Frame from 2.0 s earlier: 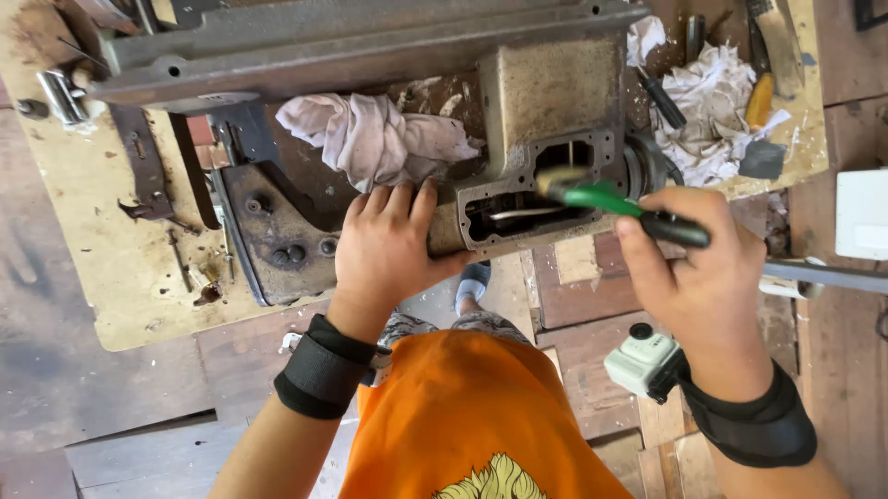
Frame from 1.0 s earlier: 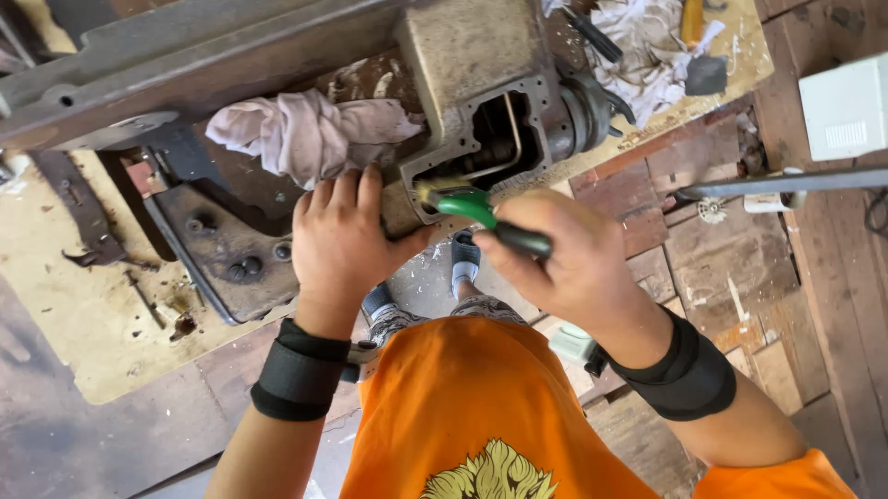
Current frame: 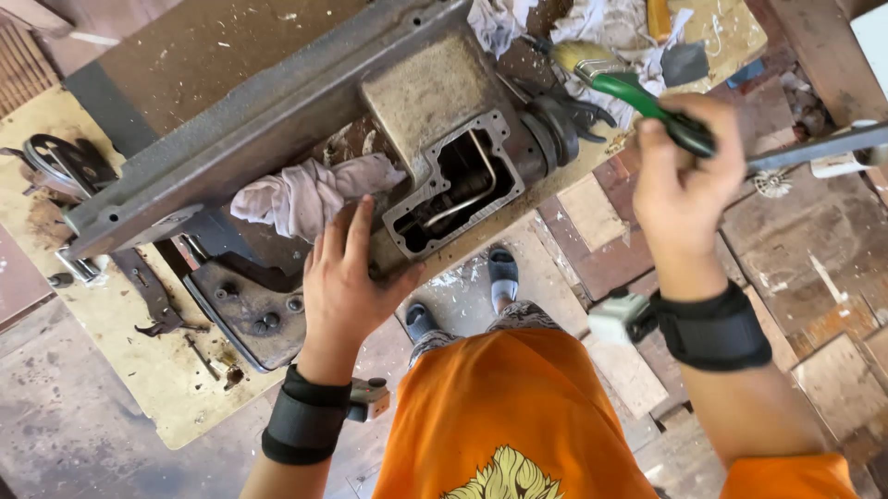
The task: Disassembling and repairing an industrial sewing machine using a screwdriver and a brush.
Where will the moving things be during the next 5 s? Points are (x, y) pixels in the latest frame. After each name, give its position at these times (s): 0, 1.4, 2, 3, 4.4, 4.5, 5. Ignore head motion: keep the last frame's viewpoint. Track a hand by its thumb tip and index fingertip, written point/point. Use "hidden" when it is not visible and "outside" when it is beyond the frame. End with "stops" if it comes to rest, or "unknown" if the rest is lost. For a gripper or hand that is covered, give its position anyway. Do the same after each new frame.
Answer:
green-handled paintbrush: (631, 94) (520, 75) stops
black-handled flat screwdriver: hidden (589, 46) (470, 197) (439, 211) (530, 162) (504, 193) (440, 203)
left hand: (419, 265)/(367, 194) (442, 255)/(414, 229) (413, 225)/(380, 195) (411, 220)/(379, 198) (404, 215)/(379, 201) (403, 216)/(380, 202) (421, 248)/(376, 192)
right hand: (650, 121)/(662, 115) (583, 65)/(586, 48) (454, 210)/(451, 180) (420, 219)/(425, 199) (528, 176)/(526, 142) (501, 204)/(511, 176) (443, 211)/(454, 199)

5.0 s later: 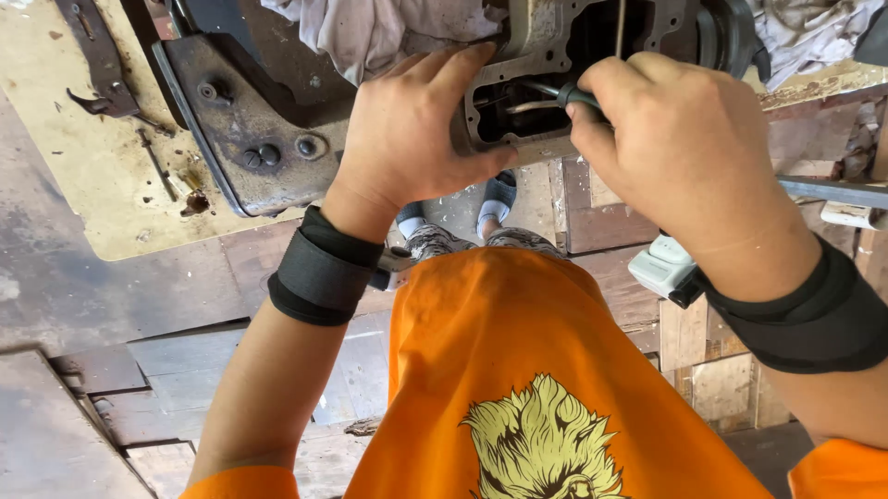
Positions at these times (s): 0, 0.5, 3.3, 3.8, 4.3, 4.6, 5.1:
black-handled flat screwdriver: (569, 96) (551, 91) (653, 22) (645, 18) (636, 13) (631, 9) (671, 159)
left hand: (503, 145)/(485, 40) (498, 152)/(487, 45) (522, 96)/(453, 77) unknown
right hand: (572, 108)/(598, 99) (561, 93)/(596, 95) (638, 5)/outside unknown

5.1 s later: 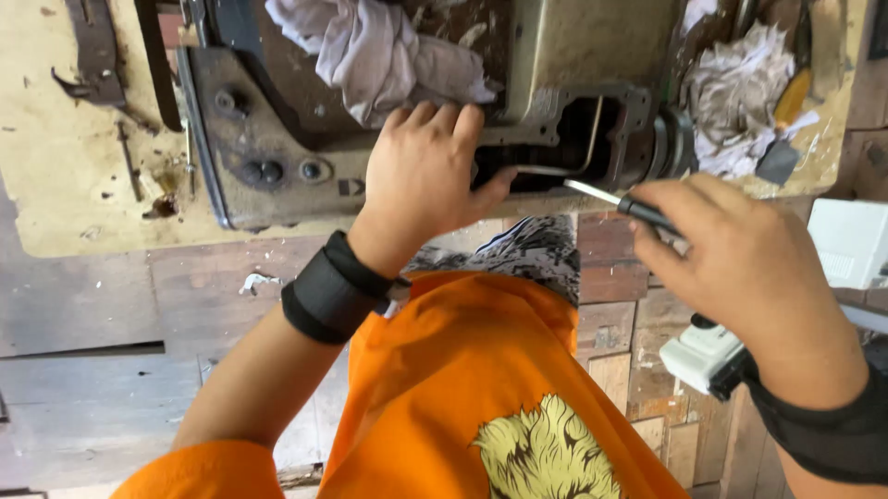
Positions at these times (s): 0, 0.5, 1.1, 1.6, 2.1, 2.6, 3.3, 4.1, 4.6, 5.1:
black-handled flat screwdriver: (627, 205) (587, 207) (575, 206) (571, 205) (568, 207) (564, 204) (579, 198) (561, 208) (551, 206) (530, 194)
left hand: (510, 170)/(465, 128) (500, 155)/(467, 143) (500, 157)/(468, 143) (502, 159)/(468, 149) (501, 162)/(468, 150) (500, 161)/(469, 148) (503, 158)/(469, 145) (498, 158)/(470, 144) stops
right hand: (638, 221)/(645, 193) (602, 238)/(607, 203) (591, 238)/(590, 203) (583, 237)/(585, 201) (578, 237)/(578, 203) (569, 231)/(573, 202) (577, 213)/(598, 204) (562, 220)/(574, 203) (559, 231)/(576, 210) (552, 216)/(567, 207)

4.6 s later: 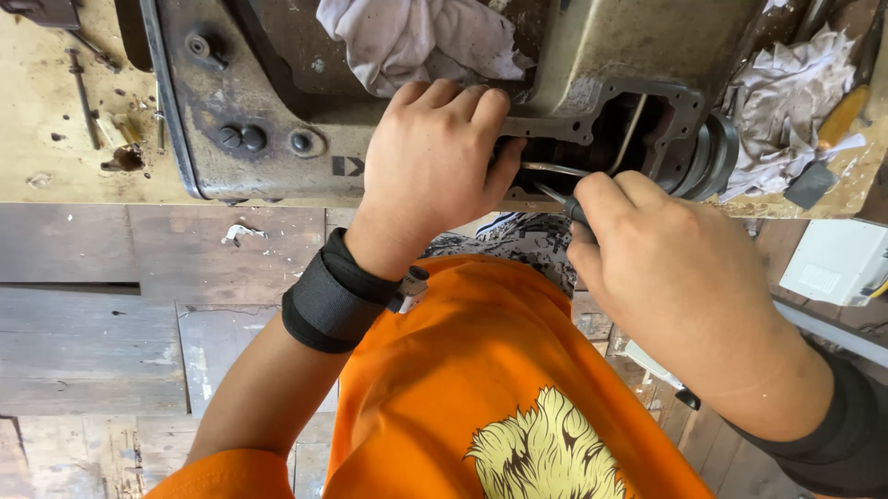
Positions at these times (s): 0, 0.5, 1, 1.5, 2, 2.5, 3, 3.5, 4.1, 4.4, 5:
black-handled flat screwdriver: (570, 205) (549, 190) (533, 183) (596, 190) (710, 188) (665, 136) (635, 120) (610, 105) (636, 129) (650, 141) (625, 155)
left hand: (515, 139)/(488, 118) (510, 136)/(483, 115) (508, 137)/(482, 110) (510, 135)/(484, 110) (517, 134)/(477, 119) (511, 131)/(471, 121) (509, 131)/(472, 116) (508, 130)/(470, 113) (508, 134)/(473, 112) (507, 138)/(472, 116) (501, 134)/(463, 120)
right hand: (575, 235)/(597, 213) (571, 218)/(590, 211) (570, 221)/(579, 209) (599, 207)/(630, 193) (725, 211)/(754, 183) (671, 139)/(682, 118) (647, 117)/(666, 95) (618, 102)/(644, 72) (596, 114)/(626, 91) (662, 145)/(697, 134) (644, 173)/(667, 139)

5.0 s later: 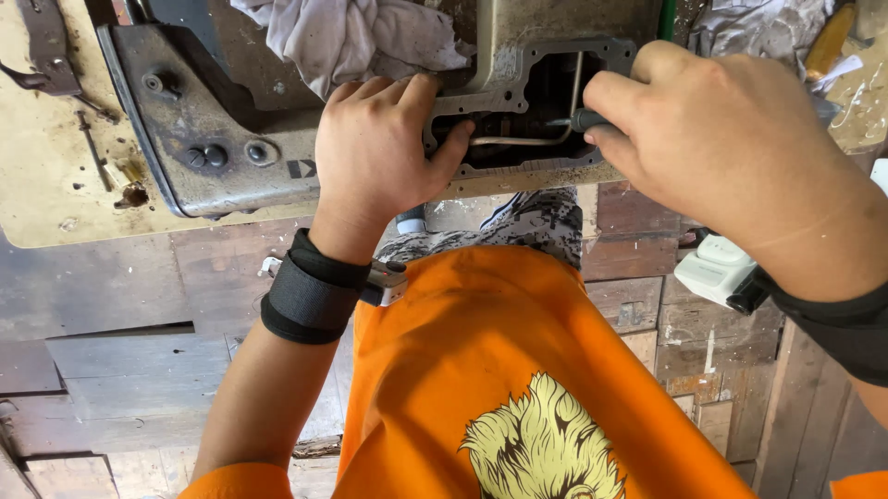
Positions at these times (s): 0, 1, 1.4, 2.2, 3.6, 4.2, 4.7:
black-handled flat screwdriver: (583, 121) (583, 133) (580, 134) (562, 138) (703, 64) (661, 42) (731, 65)
sewing machine's metal handwheel: (664, 98) (664, 98) (664, 98) (664, 98) (648, 116) (653, 128) (673, 108)
left hand: (462, 122)/(423, 114) (471, 120)/(431, 111) (470, 120)/(430, 115) (470, 123)/(430, 109) (465, 126)/(432, 100) (466, 125)/(437, 95) (475, 123)/(435, 108)
right hand: (606, 135)/(621, 97) (611, 154)/(614, 132) (608, 157)/(612, 130) (615, 158)/(615, 150) (679, 82)/(682, 101) (651, 59)/(664, 81) (702, 92)/(697, 118)

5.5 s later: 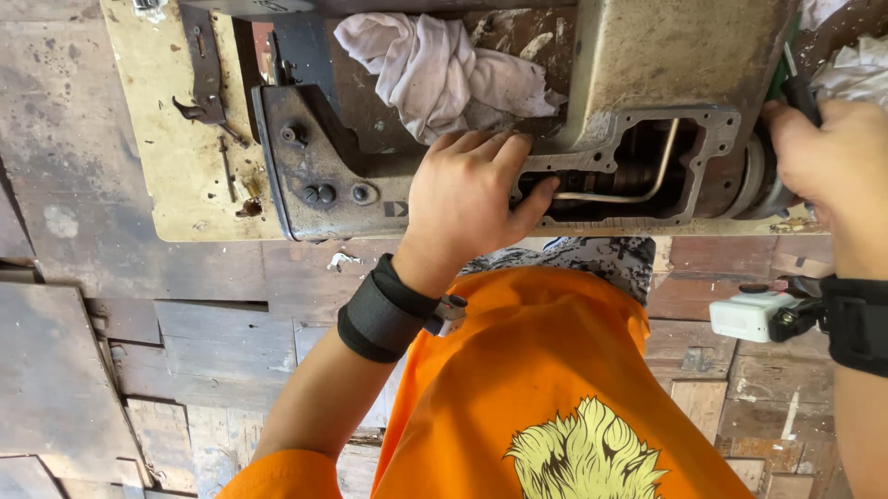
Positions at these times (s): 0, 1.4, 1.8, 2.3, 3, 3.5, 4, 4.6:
black-handled flat screwdriver: (796, 86) (821, 131) (816, 204) (817, 163) (807, 145) (805, 190) (800, 119) (773, 86)
sewing machine's metal handwheel: (763, 175) (752, 172) (762, 170) (748, 173) (740, 179) (748, 180) (736, 183) (747, 176)
right hand: (775, 101)/(780, 140) (779, 162)/(780, 173) (777, 209)/(766, 221) (775, 171)/(772, 193) (775, 159)/(768, 191) (766, 185)/(762, 206) (774, 129)/(776, 167) (753, 101)/(771, 149)

